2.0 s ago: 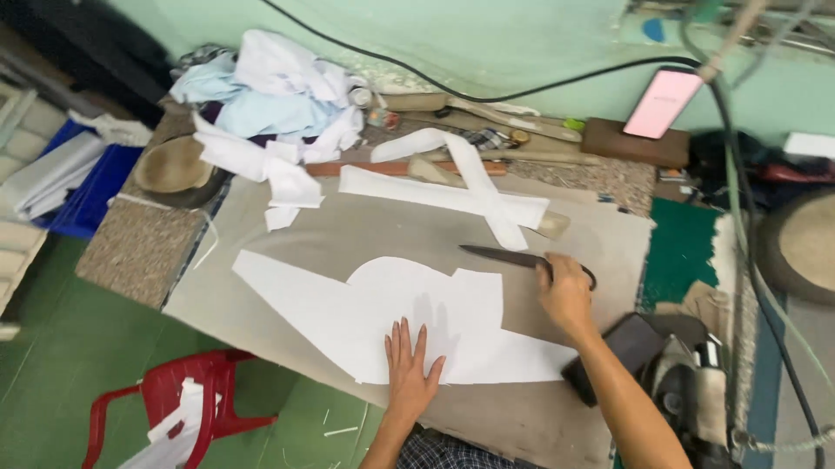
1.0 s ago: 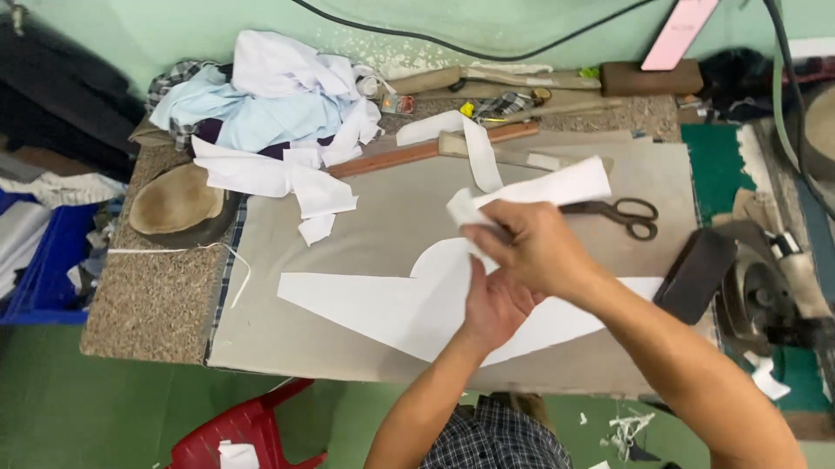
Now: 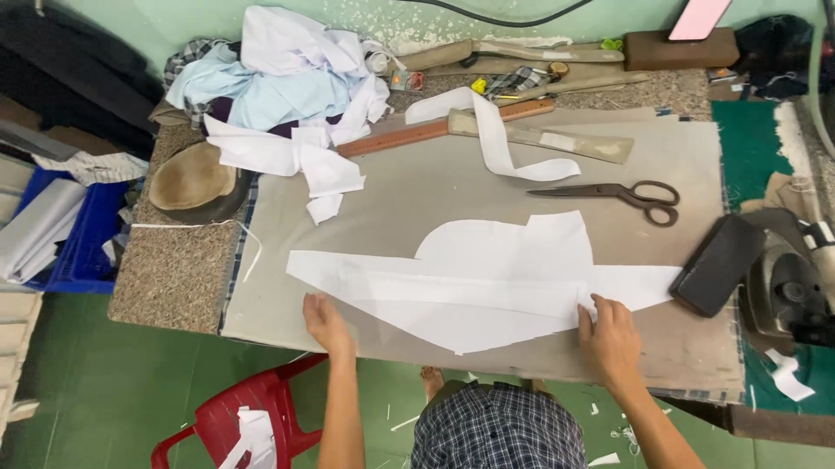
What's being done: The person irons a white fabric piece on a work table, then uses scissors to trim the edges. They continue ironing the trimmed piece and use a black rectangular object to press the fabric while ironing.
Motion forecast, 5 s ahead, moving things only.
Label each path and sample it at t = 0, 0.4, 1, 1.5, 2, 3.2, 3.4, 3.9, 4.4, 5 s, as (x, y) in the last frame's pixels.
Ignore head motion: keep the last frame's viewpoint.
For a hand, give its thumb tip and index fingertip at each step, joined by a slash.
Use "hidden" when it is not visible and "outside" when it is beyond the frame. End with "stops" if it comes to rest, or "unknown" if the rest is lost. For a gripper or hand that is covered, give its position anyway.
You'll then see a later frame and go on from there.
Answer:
large dark tailor's scissors: (613, 191) (613, 191) (613, 191) (613, 191) (613, 191) (613, 191) (613, 191) (619, 196) (604, 286) (290, 356)
left hand: (330, 292)/(319, 292) (419, 315)/(400, 287) (412, 310)/(396, 285) (434, 312)/(415, 285) (433, 314)/(412, 284) (431, 316)/(413, 287) (444, 317)/(427, 289) (595, 359)/(583, 319) (478, 345)/(465, 311) (307, 298)/(293, 275)
right hand: (580, 307)/(594, 296) (530, 342)/(539, 308) (516, 333)/(526, 304) (517, 331)/(528, 304) (518, 336)/(532, 301) (522, 326)/(533, 298) (603, 259)/(604, 238) (648, 229)/(636, 196) (602, 337)/(615, 321) (348, 397)/(352, 412)

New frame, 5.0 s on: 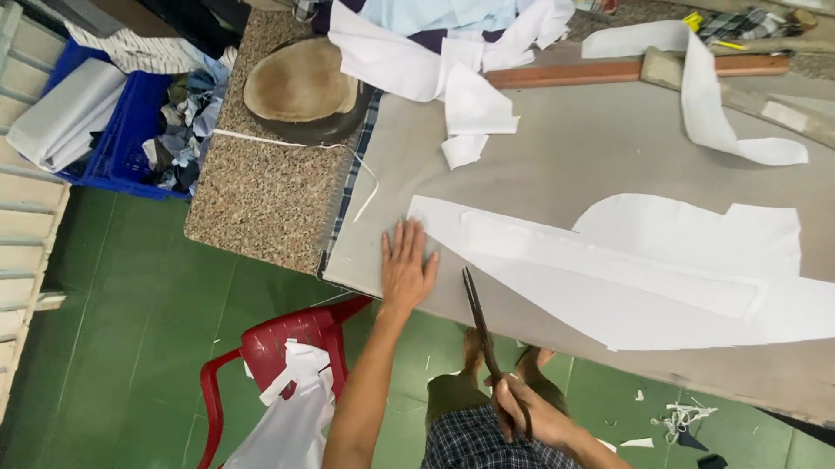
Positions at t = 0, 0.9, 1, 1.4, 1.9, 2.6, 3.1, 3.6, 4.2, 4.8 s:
large dark tailor's scissors: (485, 339) (440, 290) (441, 289) (443, 275) (504, 324) (791, 459) (783, 461) (698, 439) (736, 392) (759, 369)
small white fabric offcut: hidden hidden hidden hidden (428, 217) (478, 385) (608, 449) stops
left hand: (434, 254)/(418, 224) (431, 255)/(426, 227) (431, 256)/(426, 228) (431, 256)/(426, 228) (431, 257)/(433, 232) (490, 393)/(478, 377) (718, 349)/(697, 301) (711, 338)/(687, 292) stops
right hand: (496, 381)/(485, 392) (438, 317)/(429, 334) (442, 314)/(430, 329) (440, 299)/(432, 316) (505, 357)/(494, 372) outside outside outside (717, 434)/(682, 417) (737, 412)/(697, 403)

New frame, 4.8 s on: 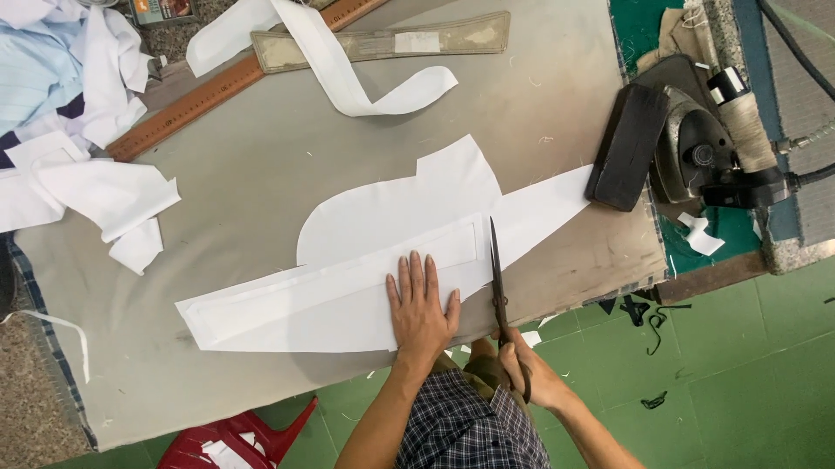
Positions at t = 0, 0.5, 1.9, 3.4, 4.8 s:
large dark tailor's scissors: (500, 302) (498, 282) (548, 249) (496, 254) (418, 272)
left hand: (457, 292)/(429, 256) (456, 292)/(428, 257) (482, 283)/(484, 277) (482, 288)/(485, 277) (385, 301)/(378, 318)
right hand: (502, 347)/(488, 342) (502, 324)/(488, 328) (588, 257)/(582, 255) (537, 259)/(540, 257) (446, 277)/(461, 275)

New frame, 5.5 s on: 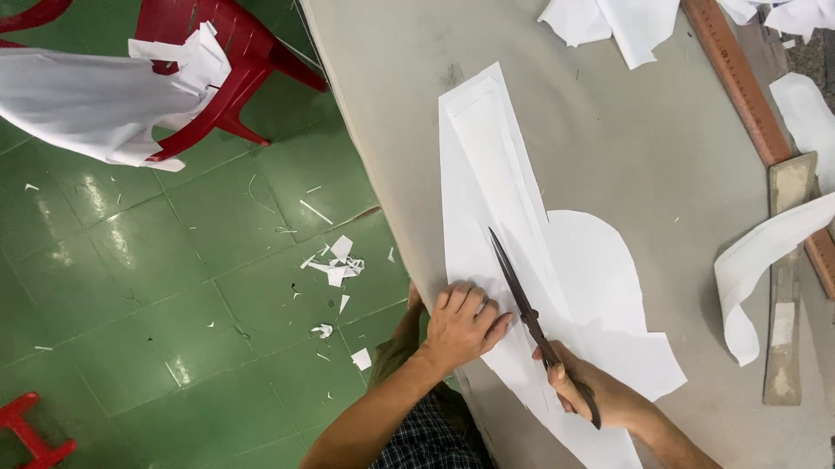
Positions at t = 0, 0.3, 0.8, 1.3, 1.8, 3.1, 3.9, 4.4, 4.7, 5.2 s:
large dark tailor's scissors: (530, 317) (516, 291) (508, 263) (496, 228) (486, 215) outside outside (632, 440) (627, 430) (615, 411)
long white fabric offcut: hidden hidden hidden hidden (476, 273) (328, 234) stops
left hand: (511, 314)/(489, 308) (508, 314)/(489, 310) (510, 314)/(487, 308) (508, 315)/(489, 305) (506, 314)/(485, 310) (563, 435)/(565, 387) (564, 428)/(559, 376) stops
right hand: (550, 361)/(529, 364) (533, 335)/(520, 342) (525, 304)/(505, 308) (515, 265)/(500, 279) (497, 252)/(498, 272) outside outside outside outside/(634, 465) outside/(614, 443)

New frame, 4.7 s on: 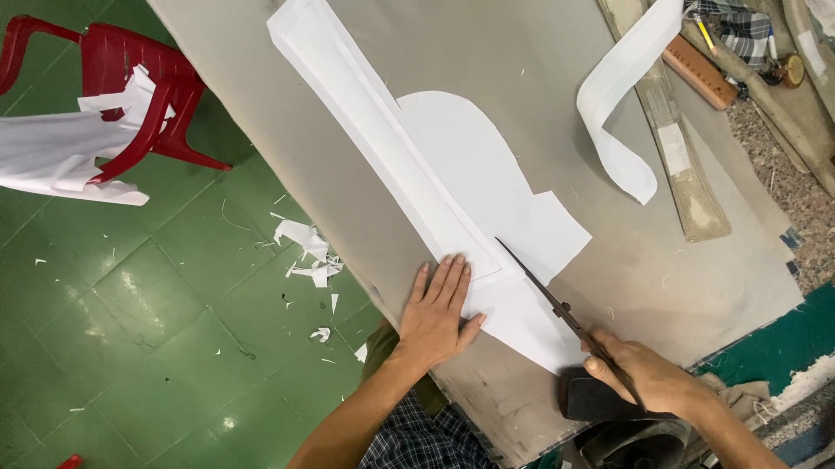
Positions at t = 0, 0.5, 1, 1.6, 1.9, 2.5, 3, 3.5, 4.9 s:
large dark tailor's scissors: (562, 310) (538, 289) (528, 284) (507, 250) (482, 221) (460, 199) (455, 196) (434, 180) (400, 136)
left hand: (485, 315)/(469, 265) (484, 314)/(469, 265) (481, 315)/(469, 266) (480, 312)/(470, 264) (478, 310)/(469, 263) (484, 318)/(473, 268) (403, 227)/(380, 178) (362, 140)/(343, 94) (344, 113)/(323, 65)
right hand: (585, 358)/(583, 347) (554, 338)/(551, 325) (542, 330)/(538, 319) (511, 293)/(521, 300) (476, 262)/(493, 265) (452, 233)/(474, 242) (448, 228)/(471, 241) (421, 215)/(448, 224) (379, 166)/(411, 182)

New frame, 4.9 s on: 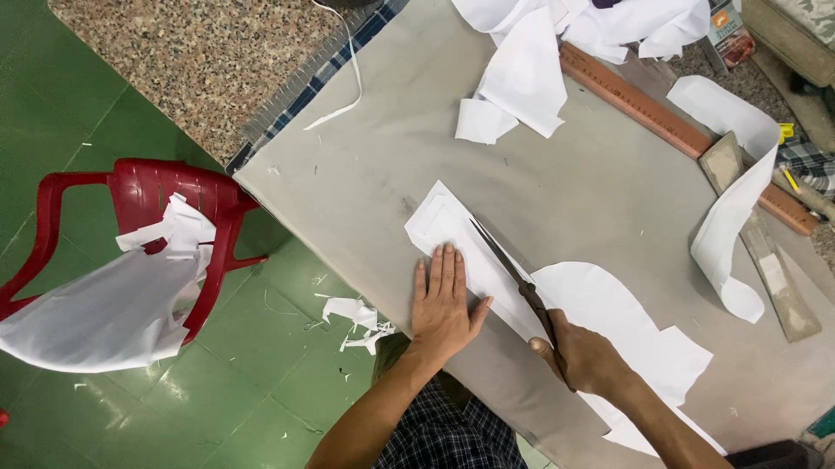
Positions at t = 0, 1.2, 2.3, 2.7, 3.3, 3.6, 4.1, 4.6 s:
large dark tailor's scissors: (527, 290) outside (737, 403) (730, 406) (730, 406) (730, 406) hidden hidden
straight white collar strip: (509, 293) (509, 293) (509, 293) (544, 326) (581, 362) (582, 385) (252, 340) (130, 263)
irregular white fabric piece: (624, 331) (612, 328) (681, 224) (681, 224) (681, 224) (681, 224) (681, 224) hidden
left hand: (492, 297)/(458, 251) (630, 332)/(624, 318) (412, 212)/(388, 201) (495, 248)/(469, 259) (577, 351)/(534, 311) (567, 402)/(565, 398) (153, 356)/(163, 340) (18, 329)/outside
right hand: (533, 339)/(551, 337) outside (687, 435)/(705, 429) (515, 378)/(537, 345) (572, 462)/(590, 442) (573, 424)/(622, 373) (260, 381)/(271, 348) (148, 285)/(181, 244)

